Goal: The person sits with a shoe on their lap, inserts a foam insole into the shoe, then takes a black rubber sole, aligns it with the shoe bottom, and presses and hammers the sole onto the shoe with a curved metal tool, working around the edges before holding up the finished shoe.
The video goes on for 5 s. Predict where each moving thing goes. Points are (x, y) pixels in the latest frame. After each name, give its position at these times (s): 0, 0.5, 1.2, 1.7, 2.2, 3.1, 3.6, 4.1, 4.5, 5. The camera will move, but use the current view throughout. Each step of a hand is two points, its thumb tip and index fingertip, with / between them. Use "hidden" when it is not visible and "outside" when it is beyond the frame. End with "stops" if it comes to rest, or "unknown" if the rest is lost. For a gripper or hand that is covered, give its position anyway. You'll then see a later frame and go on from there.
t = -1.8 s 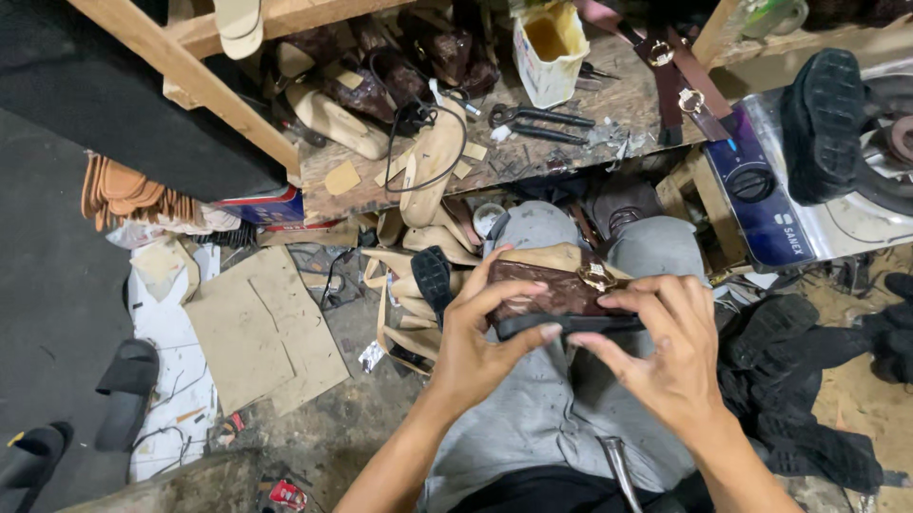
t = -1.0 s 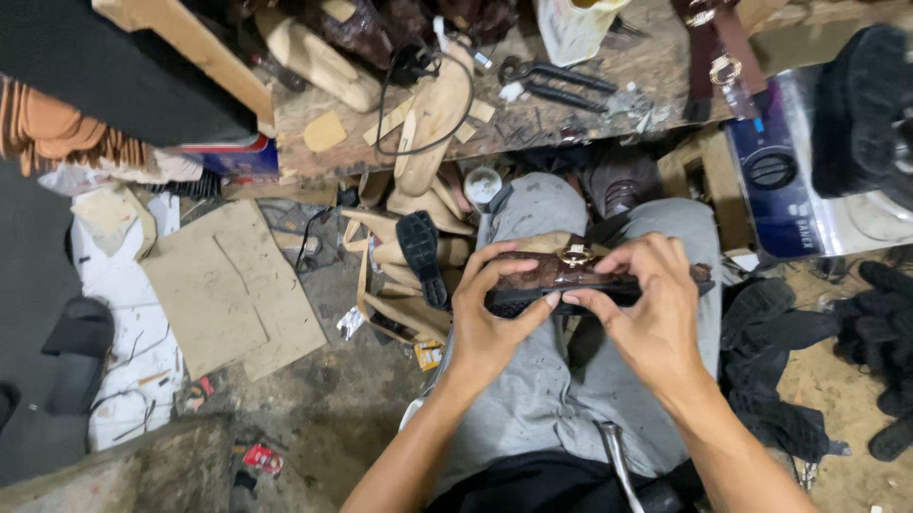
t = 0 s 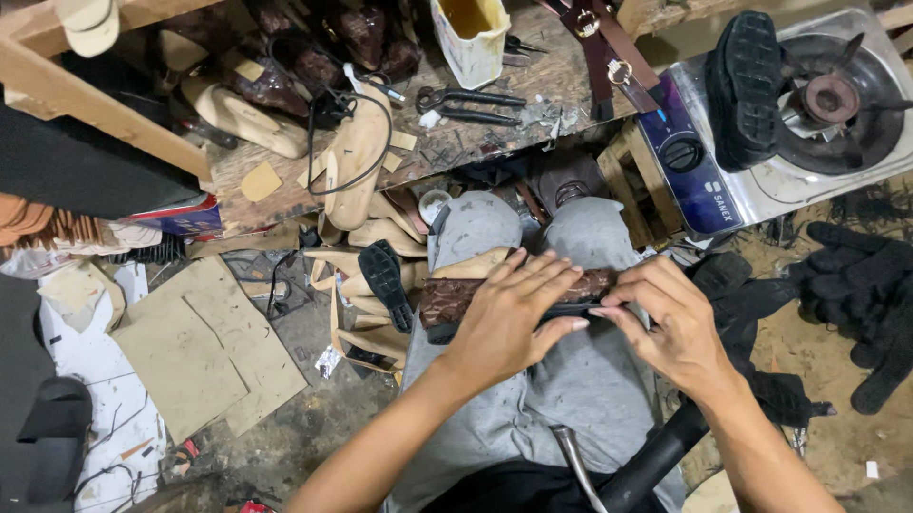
brown patterned buckle shoe with black sole on a wooden last: (539, 294) (543, 292) (537, 294) (550, 271) (546, 296) (546, 297) (513, 291) stops
left hand: (576, 327)/(573, 273) (589, 318)/(580, 275) (600, 323)/(598, 271) (536, 296)/(507, 238) (524, 359)/(525, 300) (540, 349)/(522, 310) (497, 329)/(474, 293) (499, 336)/(491, 305) (512, 328)/(497, 316) (515, 322)/(503, 303)
right hand: (606, 312)/(615, 295) (610, 314)/(627, 288) (613, 301)/(604, 278) (545, 308)/(588, 249) (549, 345)/(556, 336) (550, 341)/(564, 322) (517, 327)/(541, 295) (568, 324)/(563, 261) (574, 319)/(573, 271) (549, 329)/(546, 272)

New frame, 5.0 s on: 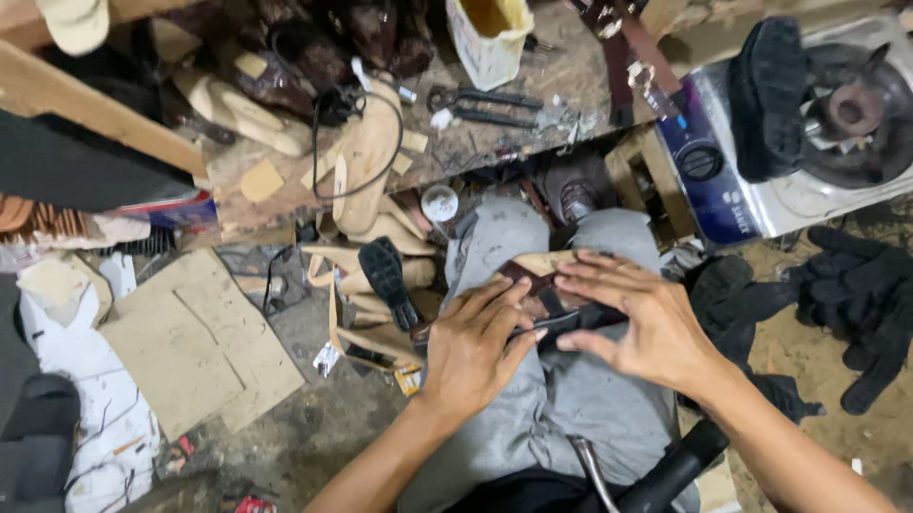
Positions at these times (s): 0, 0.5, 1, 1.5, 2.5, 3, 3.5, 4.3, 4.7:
brown patterned buckle shoe with black sole on a wooden last: (534, 299) (533, 295) (521, 301) (522, 307) (486, 341) (541, 389) (548, 395) (555, 378) (558, 369)
curved metal cobbler's hammer with black handle: (602, 484) (602, 484) (602, 484) (602, 484) (602, 484) (662, 495) (667, 401) (673, 371) (665, 343)
left hand: (533, 338)/(521, 319) (526, 335)/(514, 289) (502, 336)/(496, 289) (451, 335)/(449, 301) (392, 232)/(452, 216) (526, 267)/(564, 275) (551, 263)/(590, 297) (544, 260)/(582, 306) (544, 259)/(585, 304)
right hand: (567, 345)/(566, 287) (557, 322)/(554, 270) (550, 337)/(539, 281) (590, 330)/(574, 275) (613, 424)/(586, 384) (676, 512)/(664, 475) (646, 396)/(622, 370) (637, 389)/(633, 374) (648, 357)/(634, 349)

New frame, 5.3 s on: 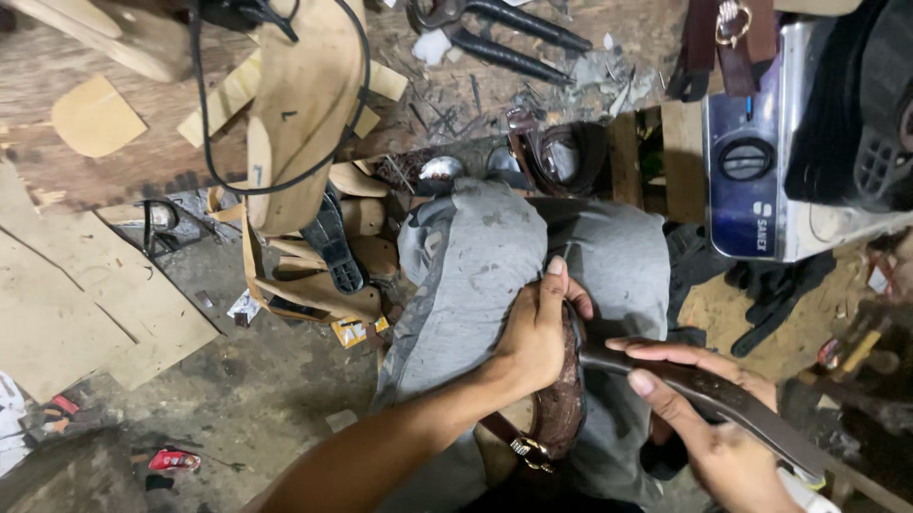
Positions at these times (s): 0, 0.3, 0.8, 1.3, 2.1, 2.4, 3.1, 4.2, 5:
brown patterned buckle shoe with black sole on a wooden last: (553, 399) (554, 403) (557, 397) (566, 433) outside outside (622, 511) (578, 434) (551, 385)
curved metal cobbler's hammer with black handle: (705, 389) (713, 372) (704, 318) (771, 395) outside outside outside outside outside
left hand: (553, 263)/(583, 316) (558, 268)/(583, 324) (559, 265)/(587, 314) (606, 280)/(647, 325) outside/(768, 512) outside outside (612, 458)/(543, 374) (577, 429)/(538, 370)
right hand: (636, 386)/(630, 361) (629, 370)/(620, 341) (624, 326)/(618, 296) (712, 385)/(685, 338) outside outside outside outside outside/(646, 495)

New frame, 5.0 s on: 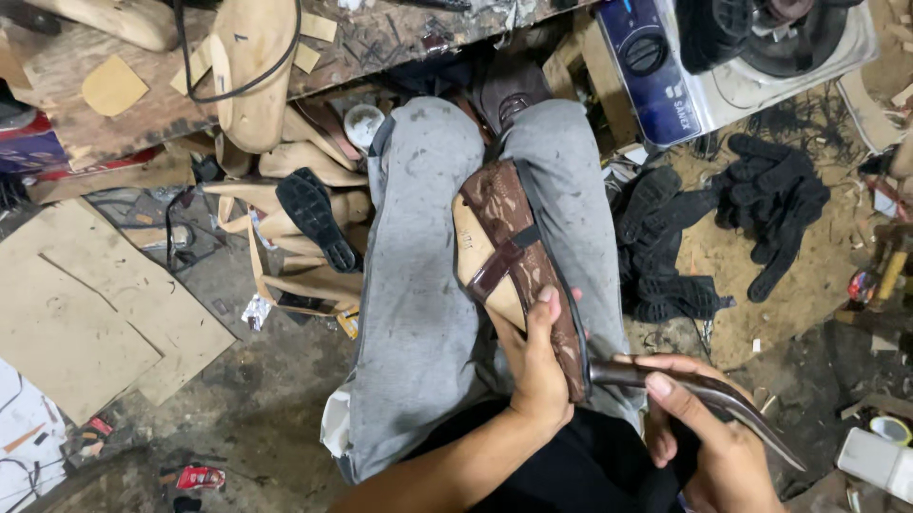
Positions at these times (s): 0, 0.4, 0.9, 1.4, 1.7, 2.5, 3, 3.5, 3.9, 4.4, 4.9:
brown patterned buckle shoe with black sole on a wooden last: (519, 271) (514, 272) (521, 271) (524, 285) (528, 286) (532, 284) (521, 326) (518, 313) (523, 307) (522, 287) (523, 289)
curved metal cobbler's hammer with black handle: (705, 390) (699, 387) (694, 351) (679, 294) (682, 254) (658, 227) (641, 295) (644, 296) (659, 298) (661, 285) (662, 263)
left hand: (546, 296)/(509, 268) (546, 307)/(506, 268) (548, 306)/(517, 269) (551, 323)/(517, 289) (556, 318)/(537, 287) (560, 317)/(541, 287) (498, 281)/(486, 234) (530, 222)/(555, 211) (545, 216)/(560, 218) (539, 201)/(560, 212) (543, 206)/(560, 217)
right hand: (652, 382)/(637, 365) (634, 376)/(627, 356) (633, 341)/(623, 328) (621, 297)/(615, 288) (606, 269)/(605, 250) (590, 228)/(593, 212) (625, 294)/(598, 280) (612, 293)/(593, 276) (613, 298)/(605, 284) (629, 290)/(614, 282) (630, 264)/(616, 258)

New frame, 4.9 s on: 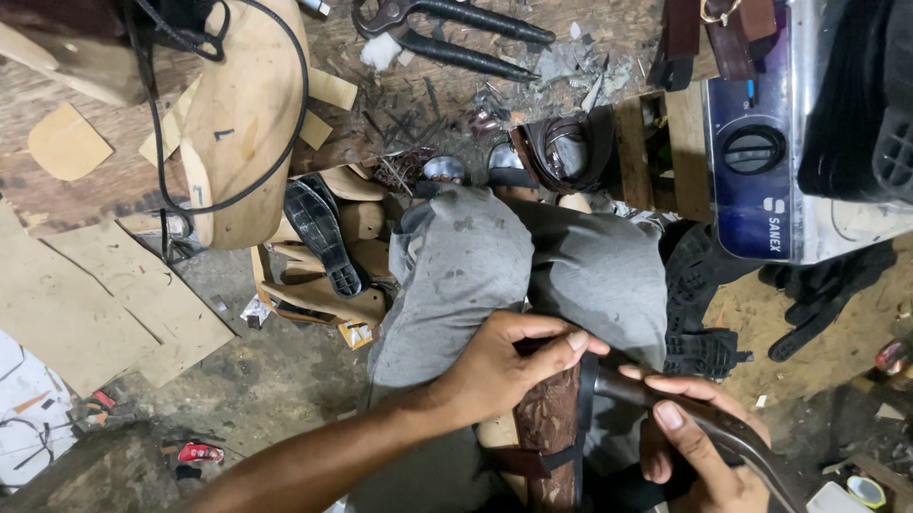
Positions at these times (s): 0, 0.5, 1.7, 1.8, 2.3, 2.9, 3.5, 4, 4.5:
brown patterned buckle shoe with black sole on a wooden last: (542, 445) (538, 438) outside outside outside (532, 424) (524, 380) stops
curved metal cobbler's hammer with black handle: (706, 423) (718, 327) outside outside outside outside outside outside (685, 473)
left hand: (583, 345)/(600, 351) (578, 331)/(596, 329) outside outside outside (530, 461)/(548, 430) (528, 427)/(530, 391) (534, 436)/(522, 391) (528, 424)/(525, 390)
right hand: (668, 413)/(653, 390) (656, 354)/(643, 337) outside/(684, 484) outside/(674, 489) outside/(670, 512) outside/(620, 489) (615, 503)/(605, 478) (622, 497)/(616, 476) (609, 470)/(594, 441)

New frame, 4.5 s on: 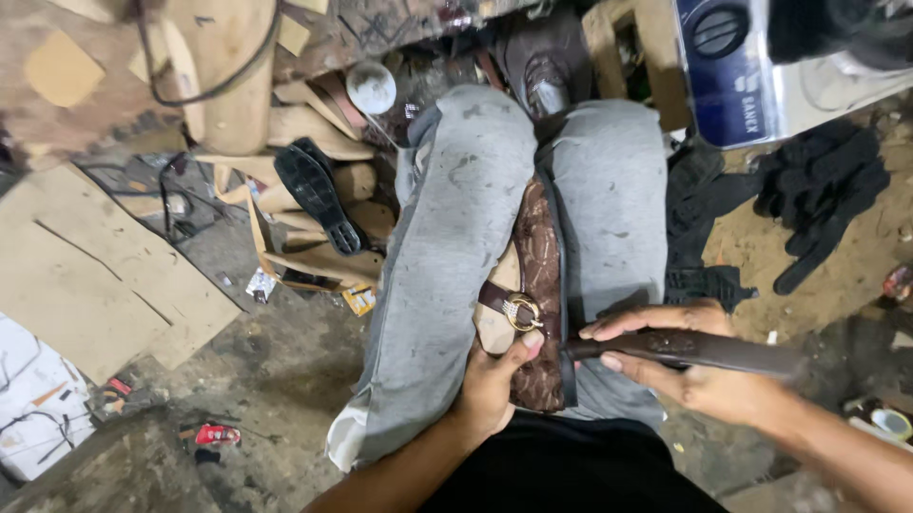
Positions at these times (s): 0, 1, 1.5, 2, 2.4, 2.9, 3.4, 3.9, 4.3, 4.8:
brown patterned buckle shoe with black sole on a wooden last: (528, 299) (524, 317) (523, 317) (531, 323) (532, 325) (535, 327) (537, 342) (536, 338) (504, 344) (510, 335)
curved metal cobbler's hammer with black handle: (685, 348) (674, 440) (668, 386) (680, 372) (678, 354) (684, 335) (691, 310) (667, 312) (638, 341) (653, 371)
left hand: (532, 339)/(527, 311) (524, 368)/(519, 333) (531, 366)/(524, 329) (533, 373)/(529, 343) (537, 378)/(528, 343) (541, 378)/(518, 323) (549, 387)/(527, 342) (532, 402)/(507, 334) (545, 201)/(563, 239) (522, 177)/(554, 231)
right hand: (612, 359)/(595, 336) (620, 418)/(600, 403) (624, 378)/(609, 357) (614, 366)/(610, 339) (629, 343)/(618, 327) (640, 320)/(630, 306) (606, 306)/(602, 275) (654, 302)/(620, 293) (607, 340)/(586, 320) (595, 348)/(594, 327)

